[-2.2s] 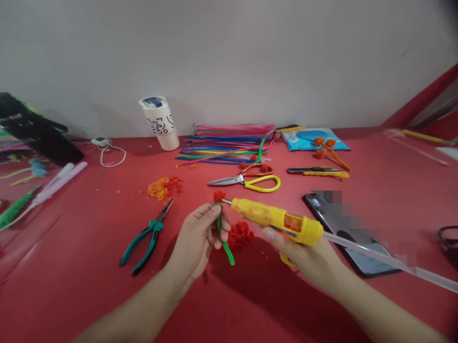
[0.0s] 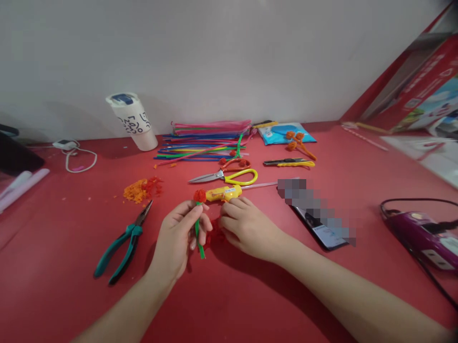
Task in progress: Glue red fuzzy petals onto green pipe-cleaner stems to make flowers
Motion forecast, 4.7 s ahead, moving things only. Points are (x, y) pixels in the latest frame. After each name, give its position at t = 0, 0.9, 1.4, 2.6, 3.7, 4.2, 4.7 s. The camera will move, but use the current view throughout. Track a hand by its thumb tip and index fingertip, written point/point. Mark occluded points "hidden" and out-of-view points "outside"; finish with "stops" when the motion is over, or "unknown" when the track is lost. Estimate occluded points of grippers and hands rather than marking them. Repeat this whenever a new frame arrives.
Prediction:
red flower with green pipe-cleaner stem: (198, 221) (212, 227) (217, 239) (218, 240) (219, 240) (219, 238) (219, 241)
left hand: (204, 208)/(206, 211) (218, 215)/(221, 221) (223, 223)/(225, 231) (224, 225)/(228, 236) stops
right hand: (224, 228)/(224, 231) (228, 218)/(225, 217) (235, 210)/(235, 216) (230, 220)/(229, 218) (229, 220)/(229, 219) (237, 223)/(233, 225) (229, 224)/(228, 220)

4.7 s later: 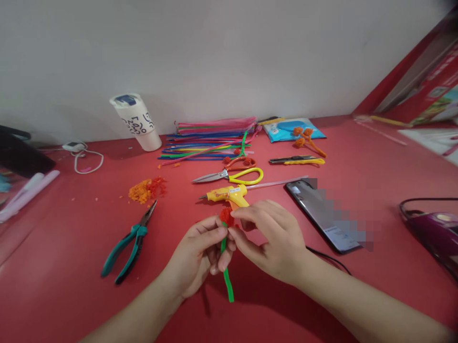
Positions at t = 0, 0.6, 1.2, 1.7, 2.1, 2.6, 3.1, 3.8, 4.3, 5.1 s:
yellow hot glue gun: (230, 194) (230, 194) (230, 194) (230, 194) (230, 194) (230, 194) (232, 195) (250, 169) (273, 190) (258, 222)
red flower with green pipe-cleaner stem: (223, 244) (223, 243) (223, 243) (223, 242) (227, 227) (232, 240) (223, 241) (219, 216) (199, 221) (199, 221)
left hand: (229, 229)/(229, 238) (229, 228)/(230, 238) (226, 227)/(229, 237) (228, 226)/(230, 235) (225, 229)/(239, 227) (228, 236)/(235, 242) (226, 224)/(233, 234) (215, 223)/(220, 236) (202, 212)/(202, 217) (200, 208)/(194, 217)
right hand: (233, 227)/(232, 222) (234, 225)/(232, 221) (234, 223)/(233, 220) (236, 224)/(234, 220) (244, 227)/(237, 221) (244, 242)/(227, 227) (248, 200)/(249, 213) (253, 179)/(256, 183) (254, 206)/(249, 208) (240, 233)/(247, 241)

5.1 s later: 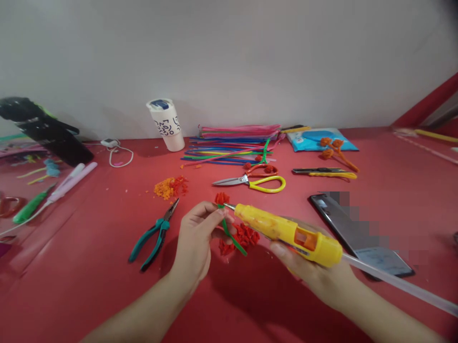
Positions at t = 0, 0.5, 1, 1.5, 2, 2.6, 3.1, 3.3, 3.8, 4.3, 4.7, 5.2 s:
yellow hot glue gun: (289, 232) (289, 230) (288, 229) (288, 230) (280, 200) (249, 202) stops
red flower with green pipe-cleaner stem: (224, 222) (224, 222) (224, 221) (224, 221) (216, 216) (223, 221) (226, 223) (230, 225) (241, 239) (243, 243) stops
red fuzzy petal: hidden hidden hidden hidden hidden hidden hidden (243, 227) (253, 219) stops
left hand: (226, 210)/(220, 218) (226, 211)/(219, 218) (226, 211)/(219, 219) (226, 210)/(219, 218) (218, 203)/(213, 209) (227, 208)/(219, 213) (230, 210)/(224, 216) (234, 213)/(228, 219) (248, 226)/(240, 231) (251, 231)/(245, 235) stops
right hand: (266, 240)/(271, 249) (266, 237)/(267, 243) (265, 237)/(270, 247) (264, 237)/(266, 245) (269, 223)/(268, 219) (259, 209)/(264, 211) (244, 230)/(242, 236) (250, 226)/(249, 231) (261, 216)/(257, 220) (259, 217)/(257, 224) (259, 219)/(259, 218) (259, 222)/(256, 223)

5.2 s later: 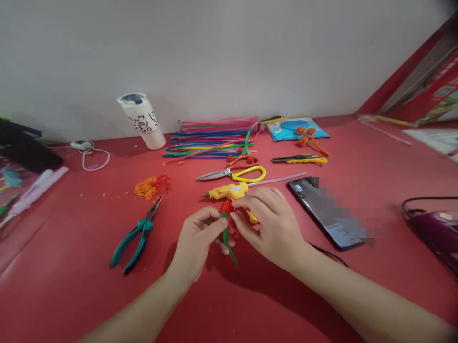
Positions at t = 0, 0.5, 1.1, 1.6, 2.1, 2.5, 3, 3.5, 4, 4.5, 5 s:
yellow hot glue gun: (232, 191) (232, 191) (232, 191) (232, 191) (232, 191) (232, 191) (232, 191) (233, 191) (239, 181) (261, 178) (274, 193)
red flower with green pipe-cleaner stem: (225, 232) (225, 231) (229, 220) (230, 222) (228, 235) (230, 239) (228, 221) (223, 232) (226, 221) (204, 218) (199, 219)
left hand: (232, 220)/(225, 226) (231, 220)/(225, 227) (231, 221)/(229, 224) (233, 224)/(232, 228) (230, 221)/(229, 226) (233, 223)/(230, 231) (225, 223)/(234, 220) (224, 214)/(227, 223) (221, 226)/(226, 231) (207, 202)/(208, 208) (204, 203)/(202, 210)
right hand: (237, 211)/(234, 212) (238, 211)/(234, 213) (245, 215)/(239, 217) (245, 217)/(240, 223) (243, 217)/(238, 214) (240, 215)/(236, 212) (250, 215)/(238, 210) (245, 200)/(250, 209) (246, 190)/(251, 193) (254, 199)/(253, 193) (250, 208)/(250, 210)

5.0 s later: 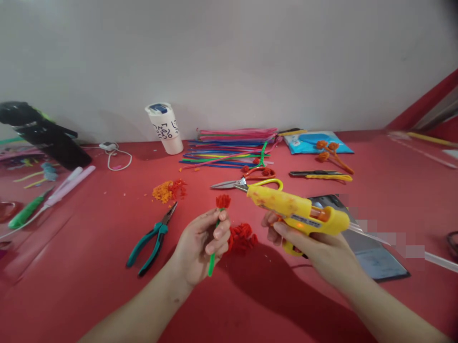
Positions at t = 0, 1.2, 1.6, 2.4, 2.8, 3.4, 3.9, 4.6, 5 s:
yellow hot glue gun: (298, 212) (285, 229) (283, 230) (266, 198) (245, 204) (251, 205) stops
red flower with green pipe-cleaner stem: (217, 230) (215, 230) (214, 229) (214, 217) (214, 219) (226, 231) (237, 233) (239, 237) (241, 248)
red fuzzy petal: hidden hidden hidden hidden hidden (238, 221) (245, 223) (247, 219) (255, 222)
left hand: (221, 213)/(220, 220) (219, 216)/(217, 221) (218, 214)/(217, 218) (220, 207)/(219, 209) (219, 206)/(222, 211) (232, 215)/(235, 221) (240, 221)/(243, 227) (241, 224)/(244, 231) (247, 232)/(246, 238)
right hand: (271, 224)/(269, 225) (262, 236)/(270, 247) (261, 237)/(268, 246) (263, 211)/(273, 219) (252, 216)/(253, 215) (248, 224)/(243, 230) (250, 226)/(251, 223) (248, 222)/(250, 230) (265, 219)/(267, 230)

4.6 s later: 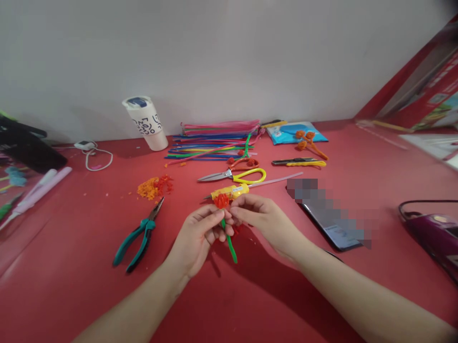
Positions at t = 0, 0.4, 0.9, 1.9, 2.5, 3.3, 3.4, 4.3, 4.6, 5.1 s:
red flower with green pipe-cleaner stem: (223, 224) (226, 233) (226, 235) (227, 236) (226, 234) (225, 233) (225, 233) (226, 216) (229, 223) (229, 224)
left hand: (225, 212)/(227, 218) (230, 219)/(230, 224) (230, 221)/(230, 227) (232, 224)/(234, 229) (230, 222)/(232, 227) (230, 220)/(233, 225) (231, 220)/(232, 226) (226, 217)/(230, 222) (225, 221)/(232, 222) (225, 224)/(234, 225)
right hand: (231, 209)/(233, 216) (246, 204)/(247, 214) (245, 206)/(244, 214) (242, 209)/(241, 216) (240, 214)/(237, 213) (239, 216)/(235, 214) (240, 214)/(234, 215) (246, 218)/(243, 227) (247, 222)/(242, 230) (246, 222)/(244, 233)

